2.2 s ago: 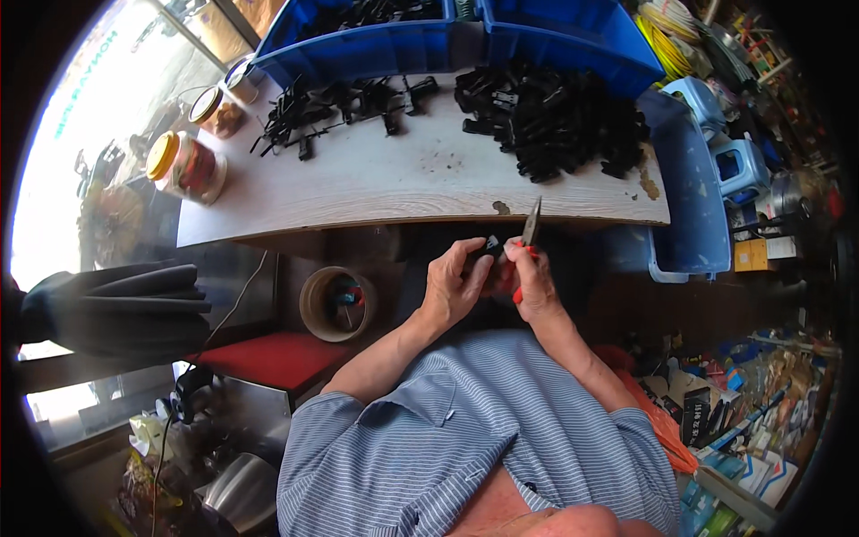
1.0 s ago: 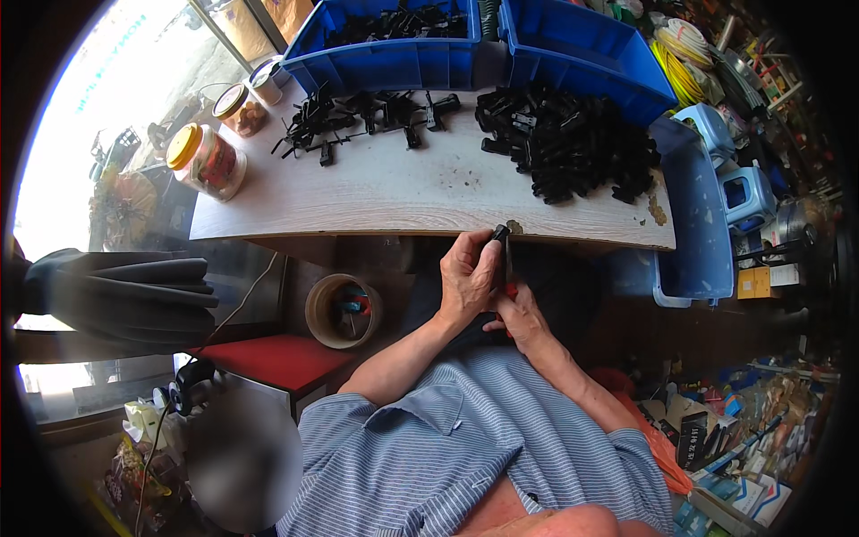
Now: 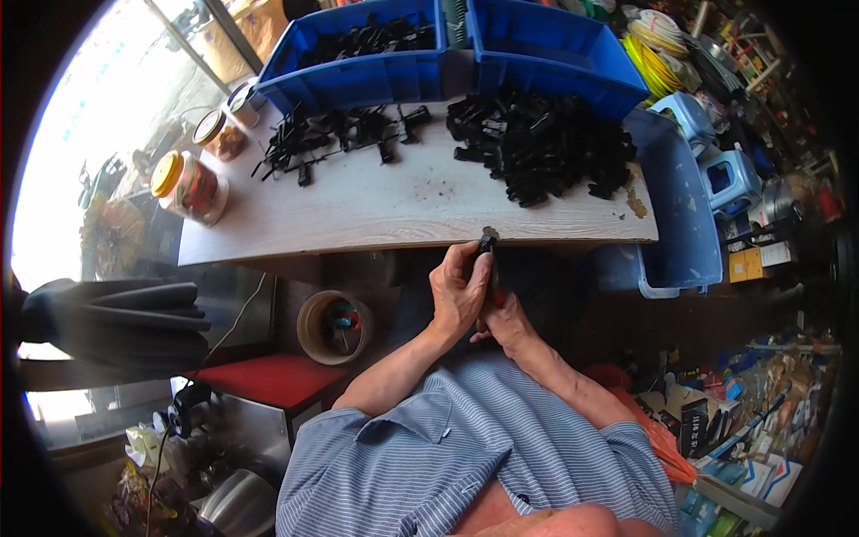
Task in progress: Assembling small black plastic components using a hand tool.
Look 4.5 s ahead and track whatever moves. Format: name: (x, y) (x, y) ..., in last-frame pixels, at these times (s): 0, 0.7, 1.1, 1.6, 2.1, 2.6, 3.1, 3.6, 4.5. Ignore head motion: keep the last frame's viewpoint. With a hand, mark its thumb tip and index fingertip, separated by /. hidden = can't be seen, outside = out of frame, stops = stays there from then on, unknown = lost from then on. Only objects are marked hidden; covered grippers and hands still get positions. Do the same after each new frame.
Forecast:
red-handled needle-nose pliers: (495, 289) (505, 277) (534, 275) (633, 329) (639, 308) (628, 282) (624, 287) hidden hidden
small black plastic component: (485, 247) (506, 232) hidden hidden hidden hidden hidden hidden hidden
large light blue plastic tub: (674, 208) (674, 208) (674, 208) (674, 208) (676, 215) (674, 199) (676, 194) (664, 193) (657, 188)
left hand: (486, 256)/(481, 248) (506, 240)/(499, 230) (561, 115)/(554, 86) (561, 212)/(573, 192) (555, 209)/(567, 192) (558, 212)/(569, 197) (647, 268)/(650, 247) (636, 268)/(637, 252) (635, 268)/(650, 265)
right hand: (475, 295)/(472, 297) (488, 284)/(483, 286) (517, 285)/(515, 285) (649, 300)/(642, 310) (658, 278)/(654, 283) (652, 254)/(645, 257) (648, 268)/(641, 268) (594, 302)/(591, 304) (585, 311)/(580, 311)

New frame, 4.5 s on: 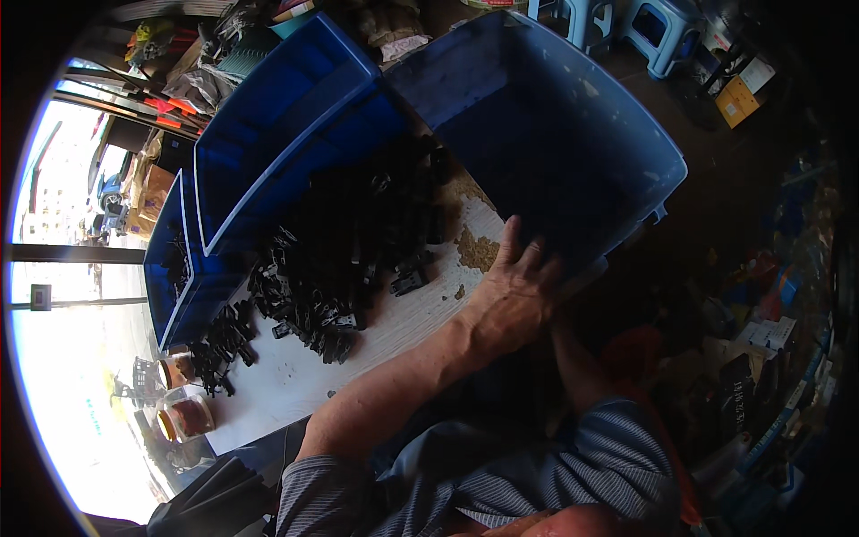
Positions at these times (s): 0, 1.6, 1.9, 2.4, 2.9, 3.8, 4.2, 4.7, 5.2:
red-handled needle-nose pliers: hidden hidden (566, 349) (568, 355) (543, 360) (411, 399) (407, 394) (412, 401) (410, 393)
large light blue plastic tub: (544, 141) (539, 160) stops
small black plastic component: hidden hidden hidden hidden (257, 377) (387, 393) (386, 393) (391, 395) (396, 396)
left hand: (545, 303)/(573, 277) (267, 355)/(254, 339) (268, 356)/(257, 342) (268, 357)/(256, 350) (265, 383)/(253, 373) (376, 400)/(372, 380) (377, 401)/(379, 390) (384, 413)/(369, 397) (381, 395)/(383, 381)
right hand: (559, 309)/(558, 306) (567, 332)/(560, 329) (566, 328)/(565, 335) (563, 336)/(564, 344) (528, 357)/(530, 364) (392, 406)/(402, 412) (390, 406)/(396, 399) (400, 414)/(403, 405) (396, 405)/(403, 401)

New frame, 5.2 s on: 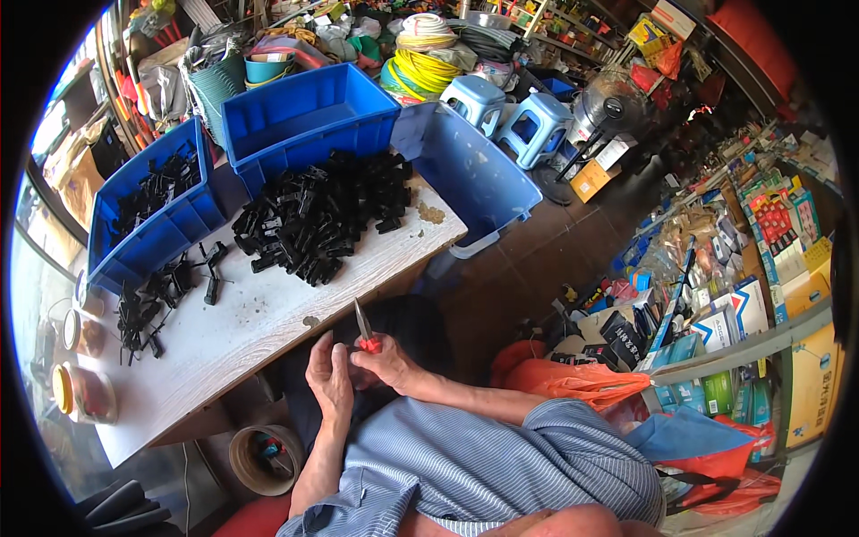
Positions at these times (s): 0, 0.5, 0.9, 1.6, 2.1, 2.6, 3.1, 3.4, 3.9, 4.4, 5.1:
red-handled needle-nose pliers: (368, 340) (380, 329) (370, 329) (369, 325) (363, 319) (359, 324) (359, 350) (354, 354) (355, 355) (354, 355) (365, 344)
small black plastic component: (356, 343) (359, 346) (356, 348) (352, 349) (346, 353) (339, 346) (313, 324) (317, 321) (315, 321) (317, 321) (333, 304)
left hand: (339, 347)/(337, 338) (341, 345)/(341, 332) (343, 341)/(353, 351) (339, 344)/(346, 341) (353, 368)/(337, 340) (342, 358)/(329, 342) (316, 336)/(308, 328) (318, 330)/(312, 323) (318, 331)/(311, 324) (321, 331)/(314, 324) (337, 311)/(327, 304)
right hand: (354, 353)/(358, 354) (359, 352)/(360, 345) (359, 352)/(363, 346) (351, 340)/(358, 341) (346, 330)/(350, 334) (346, 334)/(353, 343) (347, 368)/(342, 359) (339, 369)/(337, 358) (340, 369)/(337, 359) (340, 370)/(336, 356) (351, 360)/(350, 364)

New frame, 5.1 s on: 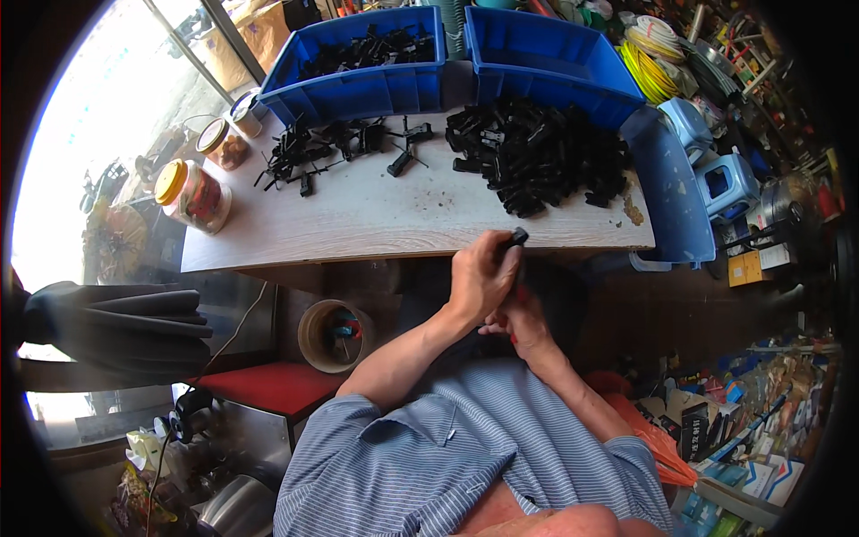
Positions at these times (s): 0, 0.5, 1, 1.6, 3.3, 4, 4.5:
red-handled needle-nose pliers: (518, 291) (544, 290) (540, 294) (530, 290) (525, 281) stops
small black plastic component: (400, 162) (400, 162) (418, 194) (442, 236) hidden (491, 293) (499, 298)
left hand: (517, 247)/(510, 236) (484, 142)/(483, 115) (402, 175)/(404, 159) (456, 232)/(454, 225) (504, 277)/(505, 283) (485, 306)/(494, 272) (499, 309)/(499, 287)
right hand: (497, 298)/(492, 300) (529, 293)/(526, 294) (525, 293)/(523, 297) (509, 292)/(509, 297) (506, 287)/(508, 289) (506, 273)/(509, 279) (506, 278)/(508, 287)

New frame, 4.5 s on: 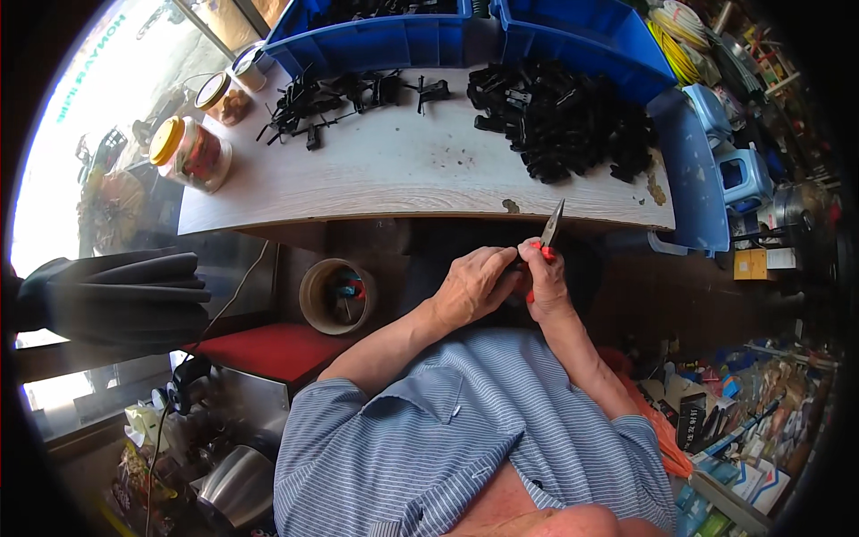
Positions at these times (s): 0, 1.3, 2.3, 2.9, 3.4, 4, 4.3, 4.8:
red-handled needle-nose pliers: (546, 247) (519, 260) (535, 255) (556, 260) (554, 260) (552, 261) (549, 264) (551, 253)
small black plastic component: (517, 264) (510, 207) (570, 176) hidden hidden hidden hidden hidden
small black plastic component: (434, 91) (434, 91) (434, 91) (436, 87) (432, 98) (427, 111) stops
small black plastic component: hidden hidden hidden hidden (422, 92) (413, 95) (405, 92) (495, 201)
left hand: (514, 276)/(517, 252) (505, 217)/(501, 207) (572, 185)/(565, 168) (435, 101)/(431, 89) (425, 97)/(415, 89) (415, 100)/(407, 87) (410, 100)/(402, 83) (489, 209)/(493, 190)
right hand: (523, 243)/(524, 254) (498, 266)/(496, 247) (530, 254)/(525, 254) (544, 262)/(539, 260) (541, 263)/(536, 260) (537, 265)/(533, 263) (532, 266)/(529, 265) (532, 248)/(527, 255)

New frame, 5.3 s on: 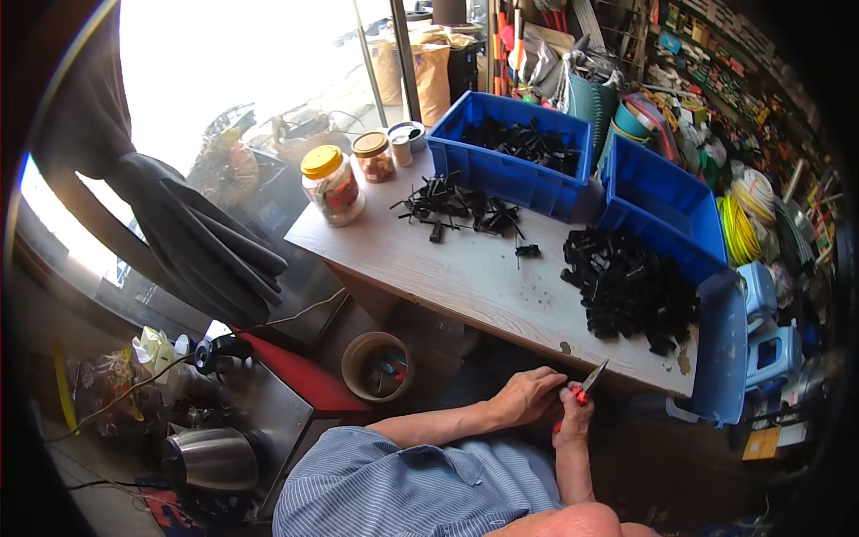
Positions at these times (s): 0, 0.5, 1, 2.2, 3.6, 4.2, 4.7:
red-handled needle-nose pliers: (581, 391) (571, 390) (567, 389) (575, 392) (547, 393) stops
small black plastic component: (561, 385) (545, 386) (542, 392) (549, 398) (552, 351) stops
left hand: (554, 396)/(565, 376) (543, 376)/(545, 367) (547, 377)/(551, 387) (536, 407)/(553, 384) (548, 357)/(547, 350) stops
right hand: (563, 390)/(564, 386) (555, 389)/(556, 385) (552, 389)/(554, 388) (560, 388)/(561, 388) (530, 392)/(530, 382) (531, 394)/(530, 384) (530, 399)/(526, 389)

